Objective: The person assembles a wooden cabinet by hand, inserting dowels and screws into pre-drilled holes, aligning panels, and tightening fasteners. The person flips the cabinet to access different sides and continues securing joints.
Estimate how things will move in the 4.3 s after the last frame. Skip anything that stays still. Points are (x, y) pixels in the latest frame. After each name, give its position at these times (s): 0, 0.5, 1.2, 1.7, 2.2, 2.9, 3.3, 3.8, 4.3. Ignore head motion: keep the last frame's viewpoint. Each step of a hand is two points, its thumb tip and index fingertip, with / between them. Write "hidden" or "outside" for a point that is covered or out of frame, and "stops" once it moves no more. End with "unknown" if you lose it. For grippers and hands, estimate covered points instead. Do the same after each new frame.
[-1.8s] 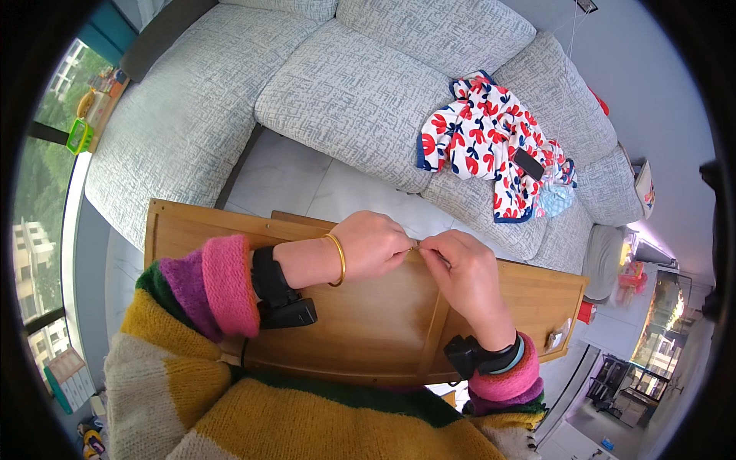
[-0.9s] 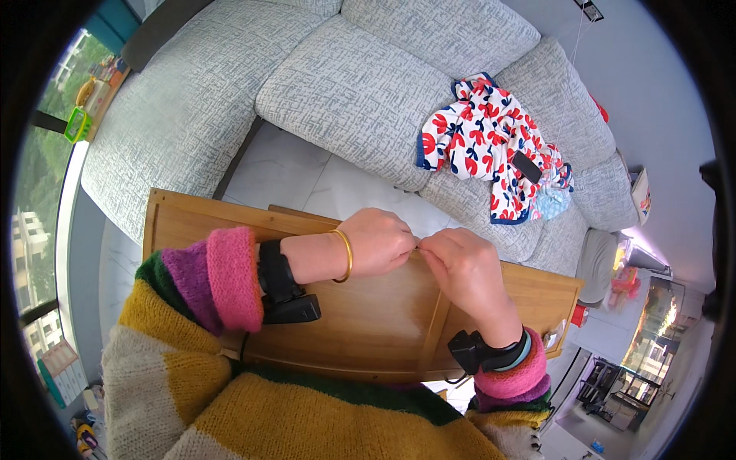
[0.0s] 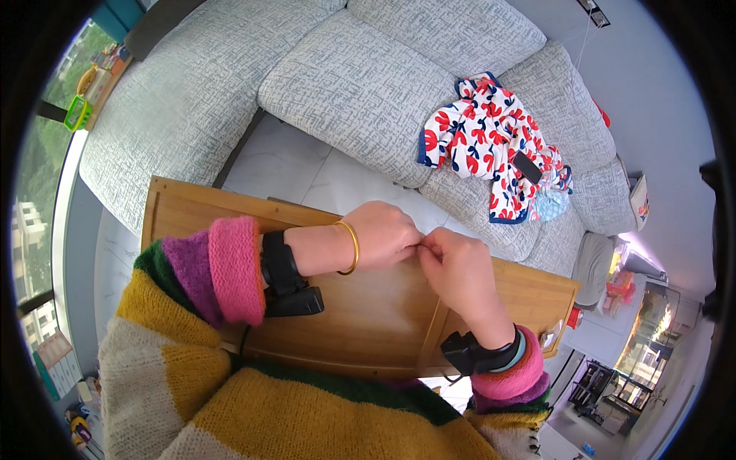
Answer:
silver hex key: hidden (408, 256) (423, 228) (418, 227) (440, 228) (428, 261) (427, 249) (426, 235) (429, 258)
left hand: (407, 250)/(404, 244) (405, 252)/(416, 236) (405, 248)/(411, 242) (403, 249)/(408, 244) (400, 246)/(413, 241) (414, 252)/(417, 249) (412, 250)/(409, 251) (395, 247)/(422, 209) (391, 249)/(425, 220)
right hand: (428, 252)/(430, 246) (423, 261)/(427, 250) (414, 252)/(424, 250) (414, 240)/(424, 201) (428, 244)/(443, 213) (428, 273)/(440, 276) (417, 280)/(415, 274) (420, 208)/(425, 208) (447, 271)/(444, 259)

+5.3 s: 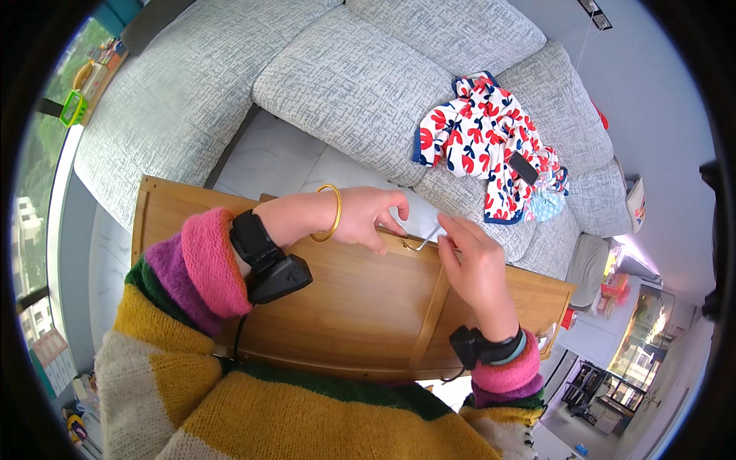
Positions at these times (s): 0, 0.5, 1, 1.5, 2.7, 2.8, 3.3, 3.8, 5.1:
silver hex key: (428, 239) (425, 233) (421, 227) (429, 241) (430, 242) (428, 252) (424, 256) (420, 261) hidden
left hand: (381, 253)/(399, 217) (381, 254)/(399, 218) (375, 255)/(401, 217) (374, 255)/(395, 220) (376, 265)/(401, 236) (378, 265)/(403, 235) (374, 266)/(397, 235) (379, 268)/(400, 235) (372, 272)/(390, 240)
right hand: (444, 237)/(444, 220) (396, 268)/(397, 265) (439, 256)/(448, 257) (439, 246)/(442, 232) (446, 241)/(446, 230) (453, 269)/(449, 257) (390, 211)/(402, 210) (430, 286)/(435, 283) (379, 236)/(391, 229)

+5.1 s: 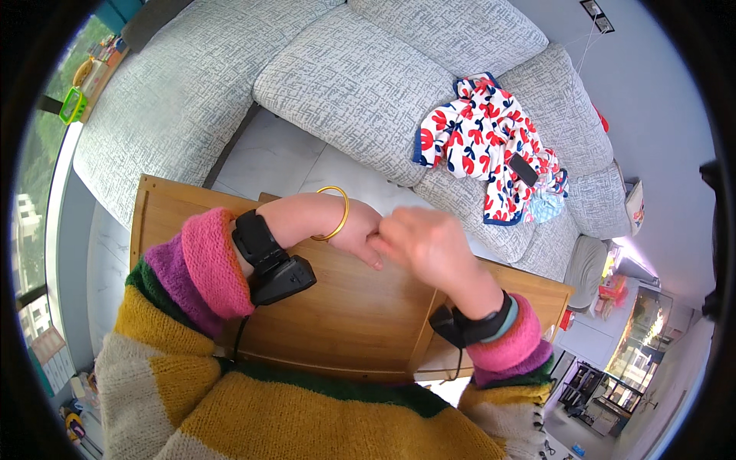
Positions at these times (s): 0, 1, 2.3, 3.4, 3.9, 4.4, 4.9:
silver hex key: hidden hidden (410, 232) (398, 272) (389, 254) hidden hidden
left hand: (375, 274)/(392, 242) (376, 271)/(392, 237) (363, 276)/(392, 235) (364, 274)/(346, 238) (371, 270)/(328, 239) (378, 268)/(337, 228) (372, 264)/(346, 215)
right hand: (383, 239)/(395, 231) (397, 282)/(406, 275) (403, 207)/(406, 198) (389, 282)/(417, 264) (373, 261)/(416, 261) (398, 222)/(414, 203) (419, 240)/(400, 216)

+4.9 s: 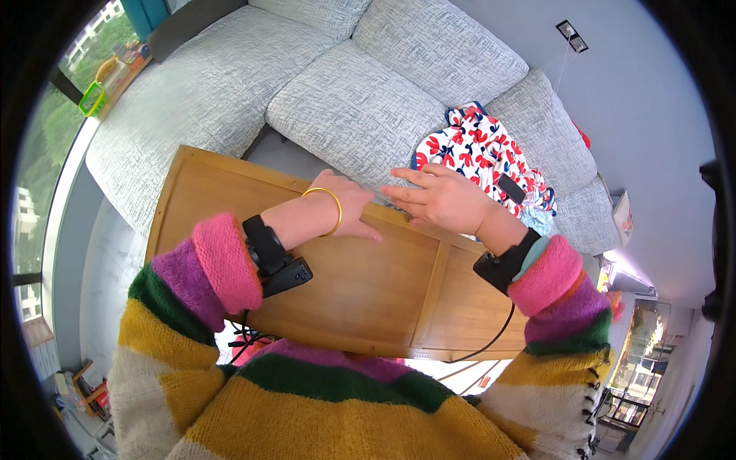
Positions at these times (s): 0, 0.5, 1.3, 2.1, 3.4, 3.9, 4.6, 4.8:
silver hex key: hidden hidden hidden (409, 245) (394, 235) (387, 236) hidden hidden
left hand: (376, 243)/(352, 205) (376, 238)/(347, 202) (372, 236)/(340, 204) (382, 239)/(349, 212) (378, 239)/(349, 211) (372, 236)/(347, 206) (280, 232)/(292, 208) (286, 356)/(291, 342)
right hand: (416, 222)/(399, 200) (410, 220)/(430, 211) (404, 220)/(411, 235) (412, 218)/(413, 237) (397, 239)/(418, 230) (393, 223)/(396, 233) (554, 323)/(548, 323) (532, 304)/(535, 306)

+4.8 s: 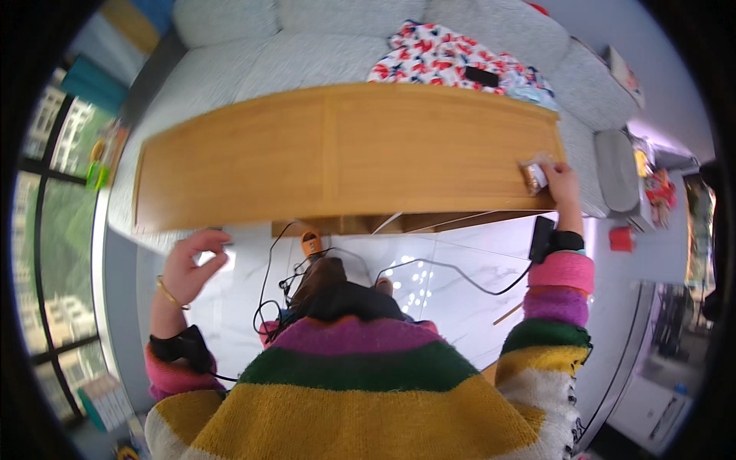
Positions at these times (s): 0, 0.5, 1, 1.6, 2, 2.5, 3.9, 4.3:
wooden shelf cabinet: (357, 161) (357, 161) (357, 161) (393, 182) (386, 198) (371, 232) (327, 328) (322, 345)
clear plastic bag of screws: (535, 176) (482, 302) (396, 275) (411, 236) (409, 251) hidden hidden hidden
left hand: (221, 258)/(223, 243) (240, 314)/(240, 304) (306, 269)/(304, 260) (339, 220)/(334, 219) (333, 232)/(330, 234) (330, 256)/(323, 257) (286, 305)/(283, 305) (292, 312)/(289, 313)
right hand: (540, 163)/(549, 168) (498, 248)/(501, 257) (395, 250)/(406, 251) (421, 213)/(428, 215) (422, 233)/(425, 233) (423, 269)/(424, 269) (404, 341)/(409, 345) (401, 349)/(406, 350)

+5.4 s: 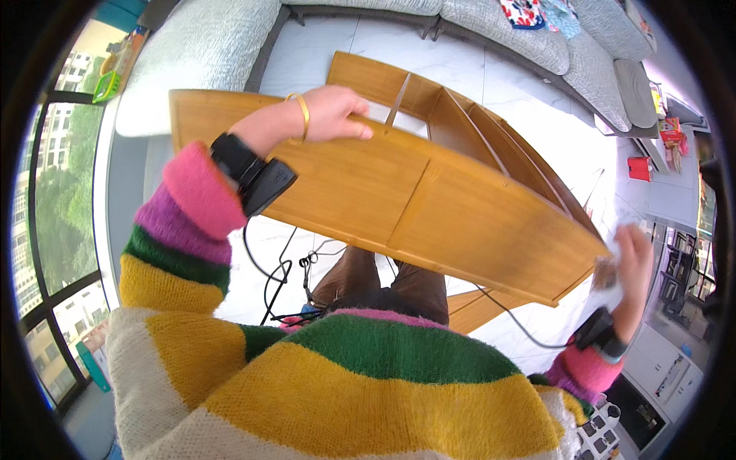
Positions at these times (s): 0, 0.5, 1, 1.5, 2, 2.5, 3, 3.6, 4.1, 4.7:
wooden shelf cabinet: (403, 190) (462, 113) (503, 81) (614, 299) (596, 339) (611, 325) hidden hidden hidden hidden
clear plastic bag of screws: (604, 274) (496, 303) (472, 237) (512, 395) (540, 422) (564, 444) outside hidden (702, 322) (712, 291)
left hand: (364, 137)/(357, 121) (435, 26)/(462, 15) outside (668, 223)/(666, 175) (709, 274)/(700, 195) unknown
right hand: (621, 226)/(622, 245) (500, 263)/(501, 272) (472, 186)/(475, 191) (519, 386)/(526, 352) (495, 409)/(502, 381) (519, 409)/(526, 385) (582, 442)/(584, 433) unknown

